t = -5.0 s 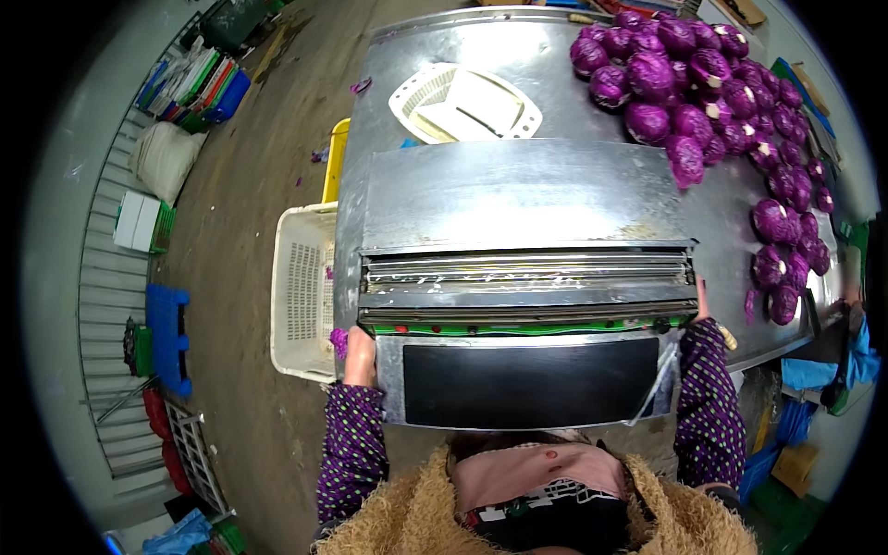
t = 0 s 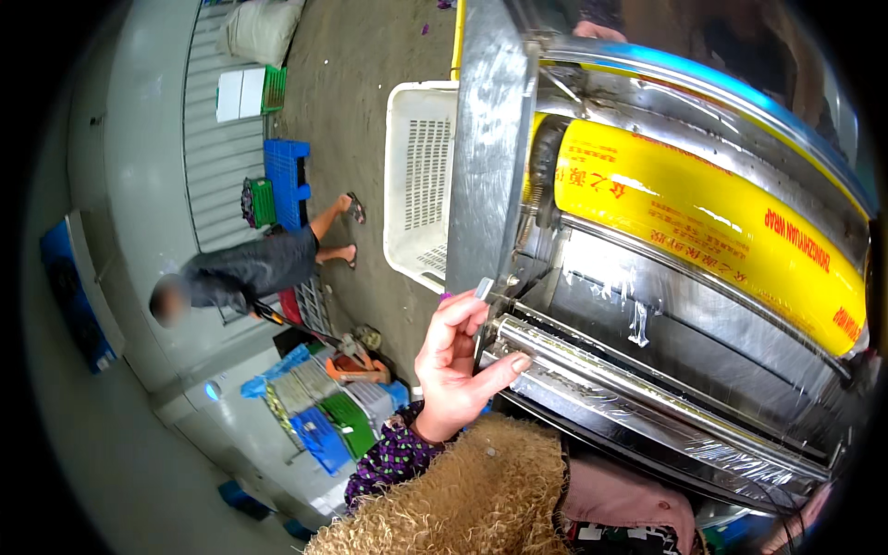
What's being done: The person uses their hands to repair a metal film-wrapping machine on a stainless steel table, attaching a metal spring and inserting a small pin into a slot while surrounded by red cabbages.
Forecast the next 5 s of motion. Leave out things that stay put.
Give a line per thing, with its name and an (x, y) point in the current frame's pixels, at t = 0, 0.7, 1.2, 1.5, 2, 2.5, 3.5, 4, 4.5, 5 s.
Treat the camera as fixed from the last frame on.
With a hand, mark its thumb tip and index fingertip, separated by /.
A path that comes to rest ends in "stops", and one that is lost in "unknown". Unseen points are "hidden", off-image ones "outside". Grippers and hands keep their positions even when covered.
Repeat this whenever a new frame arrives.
metal spring: hidden hidden hidden (844, 379) (844, 379) (835, 422) (845, 397) (848, 405) (844, 403) (847, 383)
left hand: (521, 359)/(477, 300) (536, 350)/(496, 293) (510, 351)/(475, 301) (562, 407)/(548, 355) (840, 429)/(828, 423) (833, 441)/(828, 439) unknown

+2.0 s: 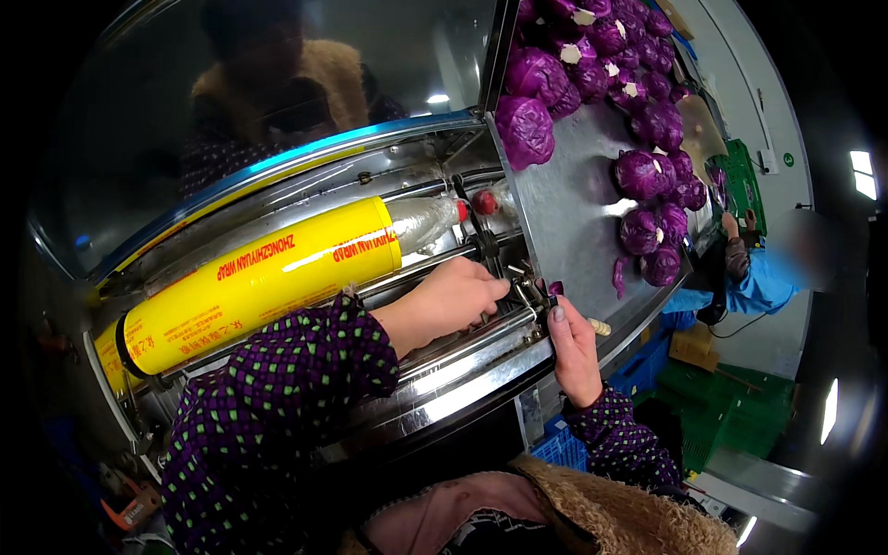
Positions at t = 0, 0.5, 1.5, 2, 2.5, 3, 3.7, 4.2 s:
metal spring: (491, 257) (526, 285) (513, 264) (521, 263) (516, 266) (506, 255) stops
left hand: (507, 288)/(498, 297) (522, 298)/(519, 303) (509, 242)/(505, 246) (515, 242)/(509, 239) (511, 247)/(505, 248) (497, 233)/(495, 236) stops
right hand: (554, 309)/(533, 305) (559, 308)/(542, 317) (569, 293)/(555, 283) (548, 278)/(544, 264) (542, 281)/(539, 265) (542, 284)/(540, 268) stops

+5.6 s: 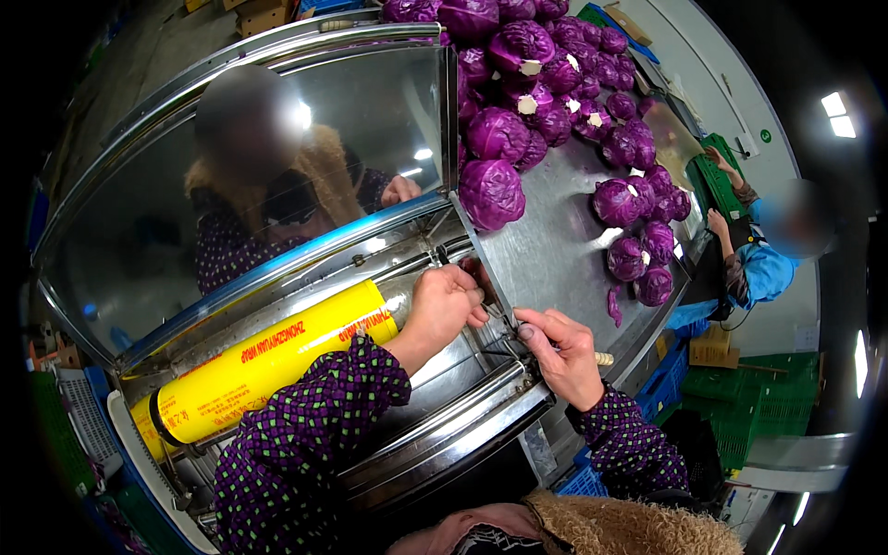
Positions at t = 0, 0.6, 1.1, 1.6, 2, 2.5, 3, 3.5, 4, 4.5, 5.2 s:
left hand: (480, 293)/(478, 293) (480, 297)/(479, 297) (472, 290)/(471, 290) (475, 293)/(475, 292) (479, 297)/(479, 294) (474, 296)/(473, 294) (472, 293)/(473, 292) (471, 293)/(472, 290) (473, 296)/(475, 296) (476, 300)/(477, 300) (175, 545)/(161, 532)

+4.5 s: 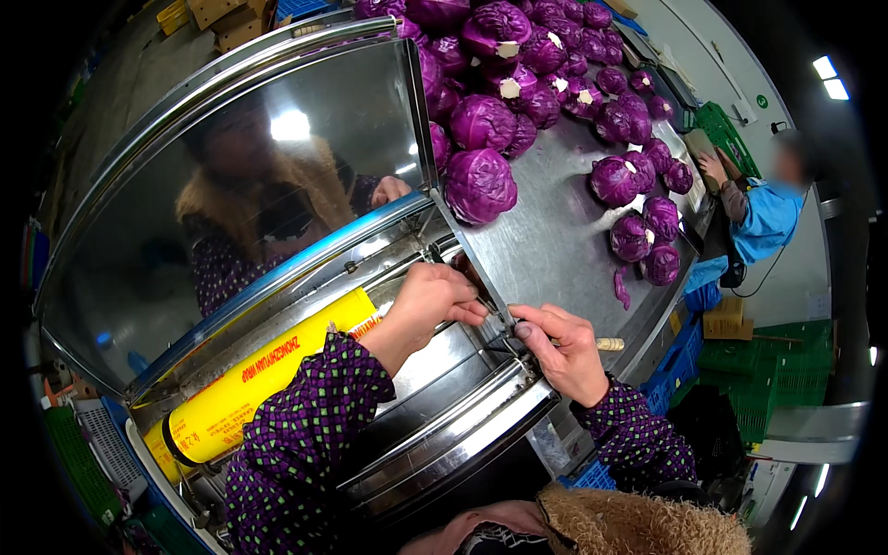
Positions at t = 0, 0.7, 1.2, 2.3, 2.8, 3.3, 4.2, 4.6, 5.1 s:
hinged steel machine lid: (239, 183) (239, 183) (239, 183) (239, 183) (239, 183) (239, 183) (245, 199) (271, 292) (246, 316)
white plastic colander basket: hidden hidden hidden hidden hidden hidden hidden (177, 237) (200, 241)
left hand: (472, 291)/(473, 291) outside/(184, 547) (243, 542)/(219, 527) (237, 544)/(215, 530) (238, 522)/(231, 515) (221, 453)/(224, 444) (228, 181)/(187, 191) (264, 313)/(228, 311) (250, 319)/(246, 317)

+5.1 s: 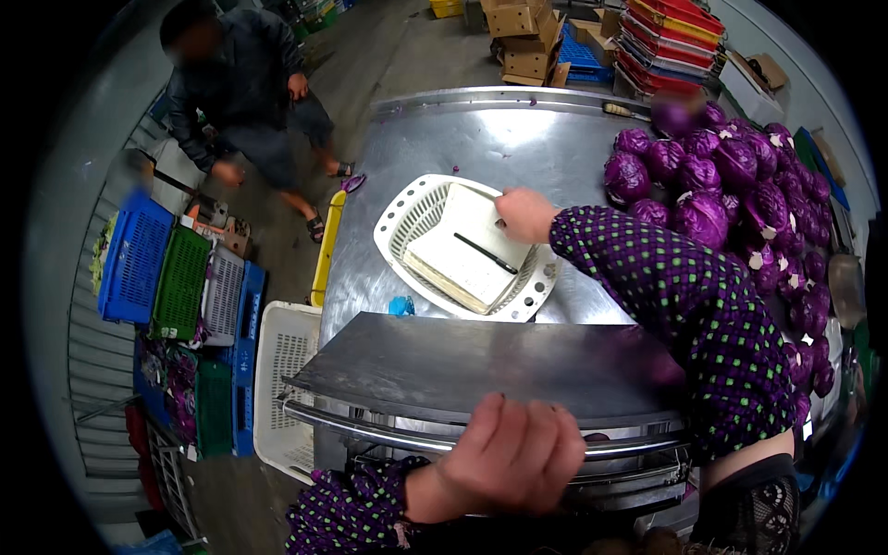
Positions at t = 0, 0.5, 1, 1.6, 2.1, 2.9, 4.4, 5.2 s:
hinged steel machine lid: (493, 377) (492, 373) (484, 376) (480, 377) (474, 382) (451, 382) (548, 302) (548, 302)
white paper pad: (465, 250) (449, 257) (456, 268) (450, 267) (450, 229) (483, 208) hidden hidden
left hand: (550, 426)/(543, 418) (553, 450)/(557, 424) (554, 451)/(554, 426) (558, 456)/(555, 434) (556, 466)/(553, 441) (559, 466)/(556, 439) (426, 533)/(408, 517) (405, 532)/(392, 522)
right hand: (499, 224)/(502, 215) (472, 297)/(483, 270) (493, 250)/(494, 253) (458, 294)/(455, 242) (478, 264)/(440, 228) (473, 266)/(472, 261) (427, 529)/(414, 520) (419, 521)/(399, 515)

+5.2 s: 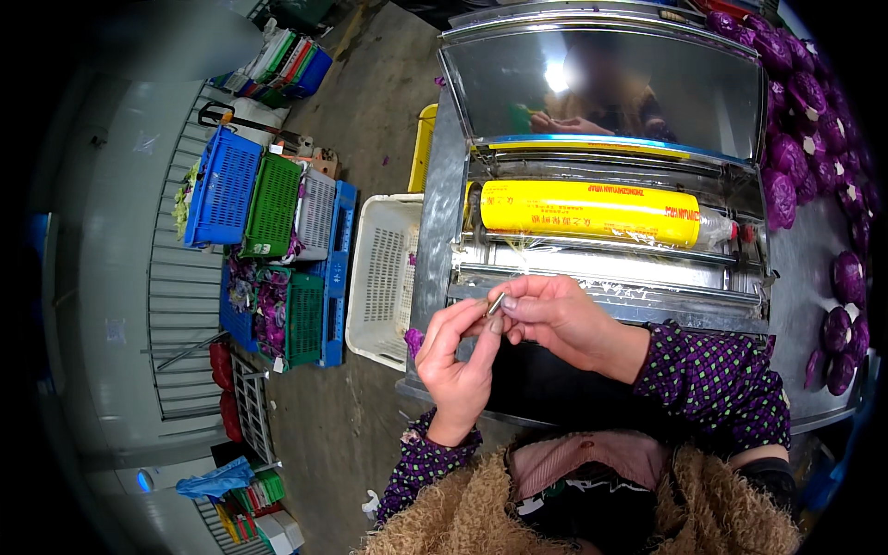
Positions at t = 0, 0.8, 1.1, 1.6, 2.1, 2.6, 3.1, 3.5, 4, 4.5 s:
small metal pin: (495, 305) (485, 304) (520, 248) (471, 264) (475, 257) (700, 163) (782, 233) (808, 254) (798, 276) (811, 288)
left hand: (494, 321)/(482, 302) (480, 321)/(471, 299) (449, 311)/(439, 293) (439, 311)/(433, 298) (439, 315)/(431, 297) (432, 319)/(420, 303) (413, 313)/(398, 288) (390, 284)/(372, 271) (375, 270)/(374, 257) (419, 248)/(416, 246)
right hand: (509, 301)/(490, 299) (495, 303)/(483, 299) (524, 247)/(517, 246) (475, 265)/(472, 267) (481, 257)/(476, 259) (706, 158)/(701, 161) (784, 235)/(782, 228) (810, 258)/(810, 248) (802, 283)/(802, 271) (815, 292)/(814, 282)

